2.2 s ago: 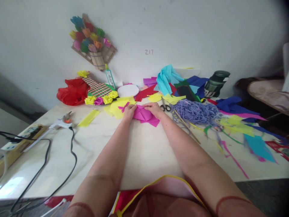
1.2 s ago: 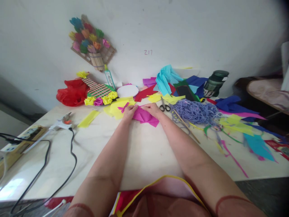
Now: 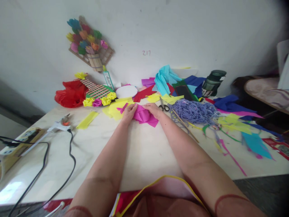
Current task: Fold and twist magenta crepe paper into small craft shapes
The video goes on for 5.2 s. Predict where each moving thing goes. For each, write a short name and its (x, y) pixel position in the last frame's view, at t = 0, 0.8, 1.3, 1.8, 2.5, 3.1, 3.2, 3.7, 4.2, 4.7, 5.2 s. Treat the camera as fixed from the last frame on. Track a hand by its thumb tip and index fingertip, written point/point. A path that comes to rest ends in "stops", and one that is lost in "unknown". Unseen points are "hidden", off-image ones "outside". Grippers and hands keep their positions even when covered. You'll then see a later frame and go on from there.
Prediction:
magenta crepe paper square: (141, 115) (141, 116) (140, 115) (141, 116) (140, 115) (135, 108) (137, 108) (140, 112) (143, 112) stops
right hand: (141, 106)/(145, 109) (141, 109)/(142, 111) (141, 109)/(143, 110) (140, 108)/(142, 111) (140, 108)/(143, 110) (137, 109)/(138, 110) (137, 108)/(139, 109) (142, 111)/(143, 111) (144, 108)/(146, 108) stops

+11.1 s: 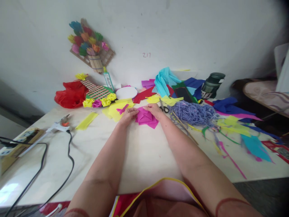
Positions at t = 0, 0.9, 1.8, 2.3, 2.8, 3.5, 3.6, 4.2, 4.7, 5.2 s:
magenta crepe paper square: (144, 115) (144, 116) (143, 116) (142, 116) (142, 116) (142, 115) (142, 115) (140, 110) (140, 112) (141, 113)
right hand: (143, 108)/(145, 110) (143, 109)/(144, 110) (142, 109)/(143, 110) (142, 107)/(144, 111) (142, 108)/(144, 111) (141, 108)/(145, 111) (142, 107)/(144, 110) (141, 110)/(141, 102) (142, 111)/(141, 105) (142, 111)/(140, 107)

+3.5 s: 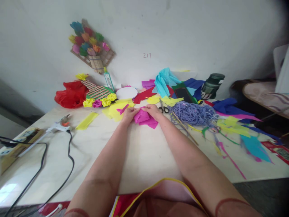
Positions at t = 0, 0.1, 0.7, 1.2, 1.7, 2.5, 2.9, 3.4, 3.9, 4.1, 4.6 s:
left hand: (140, 109)/(138, 112) (139, 108)/(137, 112) (138, 107)/(136, 105) (139, 111)/(140, 108) (140, 112)/(140, 110) (141, 111)/(140, 109) (139, 110)/(139, 110) (139, 114)/(140, 108) (139, 114)/(141, 109) stops
right hand: (142, 108)/(145, 111) (142, 107)/(144, 111) (142, 110)/(141, 103) (142, 111)/(141, 106) (142, 112)/(140, 107) (142, 111)/(140, 104) stops

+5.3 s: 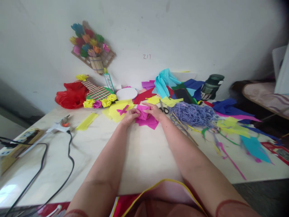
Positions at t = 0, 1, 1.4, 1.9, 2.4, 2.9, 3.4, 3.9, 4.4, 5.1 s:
left hand: (140, 116)/(139, 114) (142, 114)/(139, 112) (141, 114)/(140, 107) (142, 115)/(140, 110) (142, 117)/(141, 113) (137, 111)/(135, 107) (134, 109)/(135, 107) (137, 111)/(136, 107) stops
right hand: (144, 111)/(141, 103) (143, 111)/(141, 107) (142, 112)/(141, 110) (142, 111)/(141, 108) (143, 110)/(142, 109) (146, 113)/(138, 107) (139, 113)/(138, 114) (143, 114)/(141, 115) (141, 111)/(139, 111) (143, 109)/(139, 111)

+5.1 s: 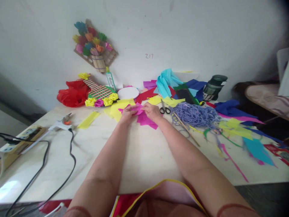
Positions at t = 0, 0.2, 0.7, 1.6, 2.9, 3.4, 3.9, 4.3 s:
right hand: (144, 109)/(140, 111) (143, 111)/(139, 111) (143, 112)/(138, 110) (140, 112)/(141, 112) (143, 106)/(147, 106) (142, 109)/(146, 111) (142, 108)/(144, 107) (142, 110)/(146, 110)

